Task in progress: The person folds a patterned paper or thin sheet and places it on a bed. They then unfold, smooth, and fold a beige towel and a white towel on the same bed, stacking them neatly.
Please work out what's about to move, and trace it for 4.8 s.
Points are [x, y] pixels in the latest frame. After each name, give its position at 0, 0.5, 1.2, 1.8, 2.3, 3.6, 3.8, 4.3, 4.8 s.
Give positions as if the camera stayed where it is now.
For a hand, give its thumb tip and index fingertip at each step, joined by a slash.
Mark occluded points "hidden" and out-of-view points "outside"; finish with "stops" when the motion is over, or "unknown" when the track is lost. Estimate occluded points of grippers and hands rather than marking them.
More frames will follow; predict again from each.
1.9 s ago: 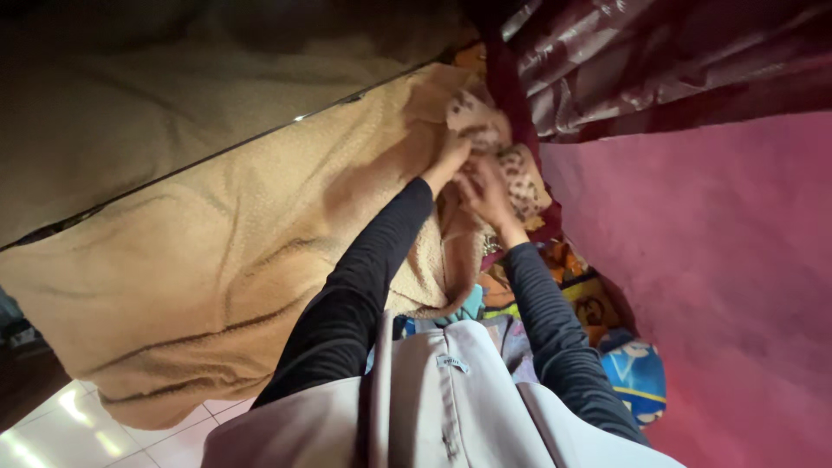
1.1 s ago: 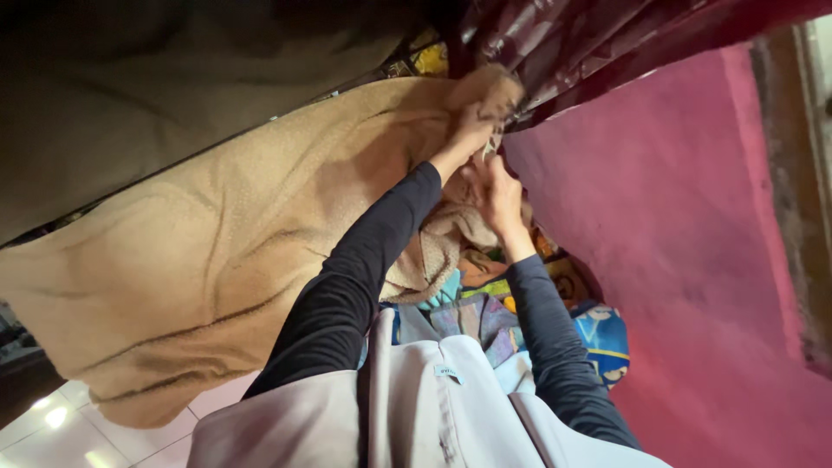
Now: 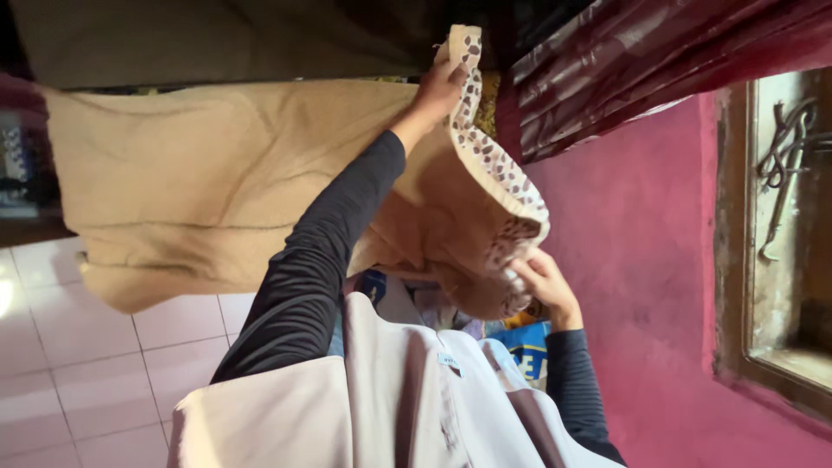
beige towel with spotted border: [279, 182] [182, 194] [119, 172] [195, 173] [161, 164] [131, 200] [134, 195] [124, 200] [114, 202]
left hand: [463, 66]/[464, 64] [331, 66]/[324, 76] outside [20, 139]/[16, 133] [35, 143]/[41, 137] [25, 140]/[22, 127] [5, 139]/outside [20, 132]/[30, 111] [28, 146]/[23, 122]
right hand: [513, 262]/[510, 263] [336, 296]/[321, 285] [86, 308]/[65, 288] [170, 192]/[157, 175] [77, 144]/[45, 128] [88, 139]/[71, 125] [115, 139]/[97, 120] [46, 138]/[25, 128] [31, 141]/[34, 121]

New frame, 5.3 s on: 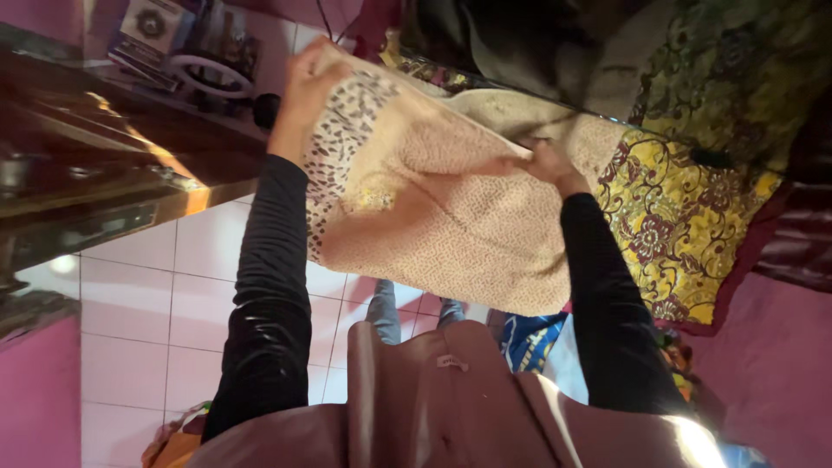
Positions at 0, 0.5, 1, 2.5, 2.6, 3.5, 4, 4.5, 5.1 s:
beige towel with spotted border: [449, 202] [439, 195] [448, 185] outside [557, 199] [507, 228] [513, 204] [509, 201] [515, 208]
left hand: [348, 66]/[341, 60] [282, 21]/[280, 18] [269, 28]/[265, 34] unknown
right hand: [507, 165]/[519, 148] [611, 226]/[605, 196] [665, 212]/[689, 200] outside outside [637, 321]/[639, 317] [651, 203]/[664, 192] [668, 164]/[679, 163] [679, 199]/[687, 195]

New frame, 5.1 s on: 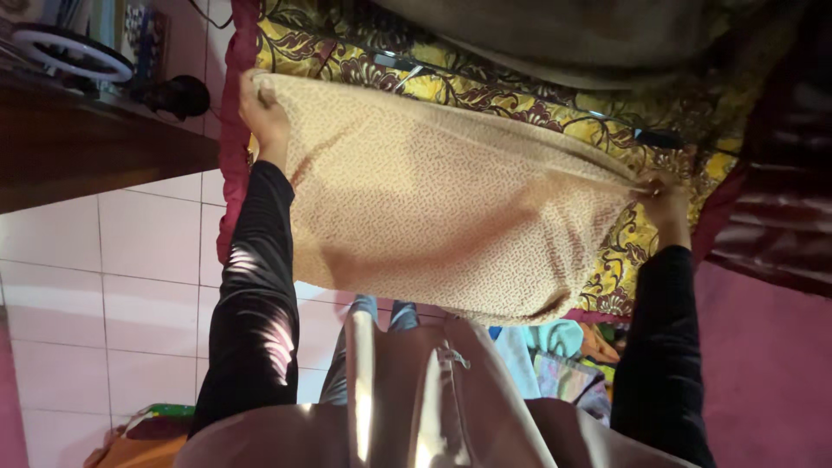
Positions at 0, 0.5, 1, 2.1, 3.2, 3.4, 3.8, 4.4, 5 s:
beige towel with spotted border: [442, 202] [431, 223] [421, 237] [466, 332] [469, 189] [467, 186] [454, 194] stops
left hand: [266, 85]/[262, 74] [246, 92]/[240, 83] [236, 135]/[229, 126] [176, 210]/[172, 191] [287, 48]/[277, 41] [291, 51]/[274, 46] [372, 137]/[361, 110] [309, 154]/[280, 137] [296, 154]/[276, 144]
right hand: [623, 188]/[632, 183] [668, 248]/[690, 254] [669, 237]/[676, 222] [802, 374]/[808, 374] [724, 166]/[709, 160] [701, 157]/[691, 141] [528, 187]/[542, 160] [521, 195]/[534, 173] [601, 253]/[619, 252]

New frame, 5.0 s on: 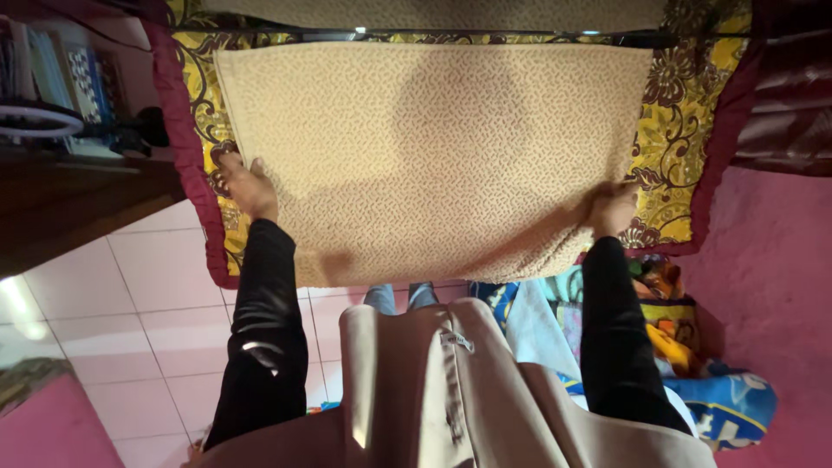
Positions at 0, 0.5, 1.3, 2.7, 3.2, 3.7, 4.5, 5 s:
beige towel with spotted border: [435, 166] [433, 166] [425, 167] [436, 286] [446, 313] [443, 318] [450, 291] [448, 339]
left hand: [260, 161]/[237, 157] [291, 218]/[253, 209] [299, 263]/[267, 265] [314, 370]/[314, 348] [290, 390]/[283, 366] [236, 382]/[240, 361] [206, 317]/[214, 316] [214, 395]/[215, 361]
right hand: [605, 186]/[625, 181] [572, 242]/[590, 240] [567, 265]/[584, 252] [613, 354]/[602, 336] [643, 372]/[644, 363] [707, 379]/[696, 370] [760, 344]/[749, 333] [762, 354]/[764, 349]

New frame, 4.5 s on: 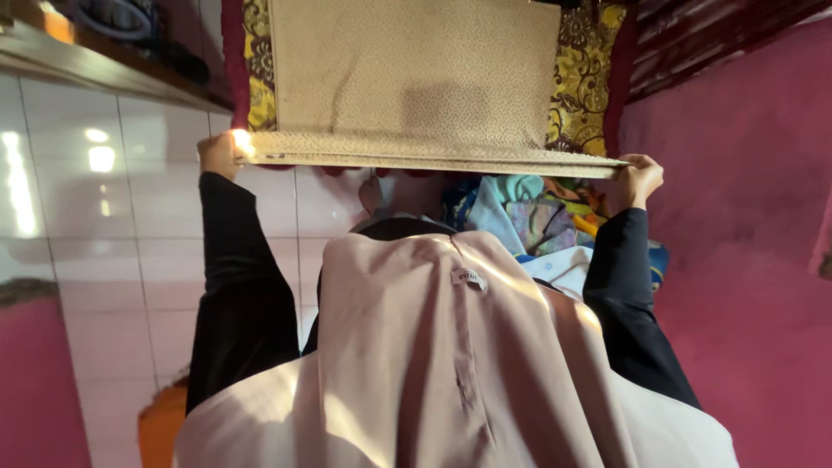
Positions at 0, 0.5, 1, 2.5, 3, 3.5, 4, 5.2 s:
beige towel with spotted border: [416, 91] [413, 115] [422, 73] [411, 51] [411, 51] [411, 51] [411, 51] [392, 54]
left hand: [235, 131]/[241, 130] [233, 189]/[237, 162] [233, 94]/[238, 77] [398, 23]/outside [366, 73]/[354, 50] [316, 87]/[295, 74] [328, 120]/[315, 100] [305, 122]/[307, 121]
right hand: [631, 160]/[624, 153] [630, 160]/[630, 154] [628, 92]/[634, 87] [426, 41]/[433, 10] [456, 78]/[473, 59] [450, 104]/[450, 73] [367, 134]/[358, 112] [303, 103]/[309, 103]

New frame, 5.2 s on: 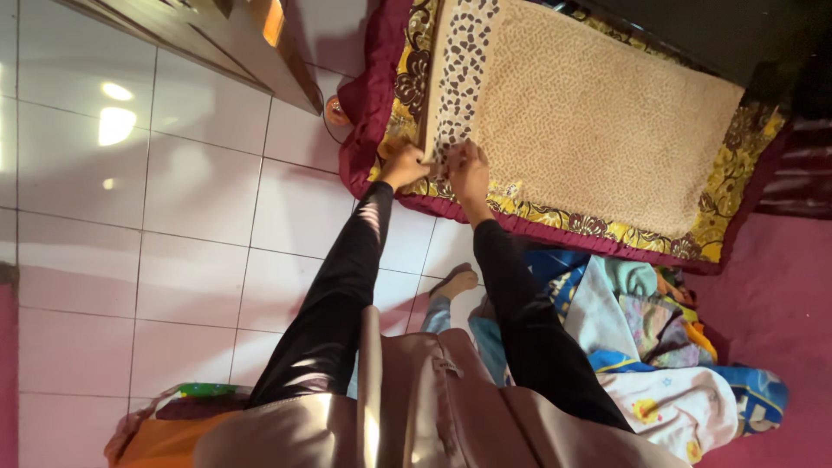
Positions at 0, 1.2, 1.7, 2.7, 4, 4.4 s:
left hand: [433, 165]/[431, 162] [434, 170]/[447, 158] [427, 169]/[432, 161] [534, 200]/[549, 193] [615, 202]/[619, 199] [683, 130]/[688, 126]
right hand: [451, 150]/[455, 150] [494, 193]/[507, 170] [534, 199]/[534, 185] [591, 215]/[592, 202] [648, 210]/[663, 204] [656, 218]/[662, 220]

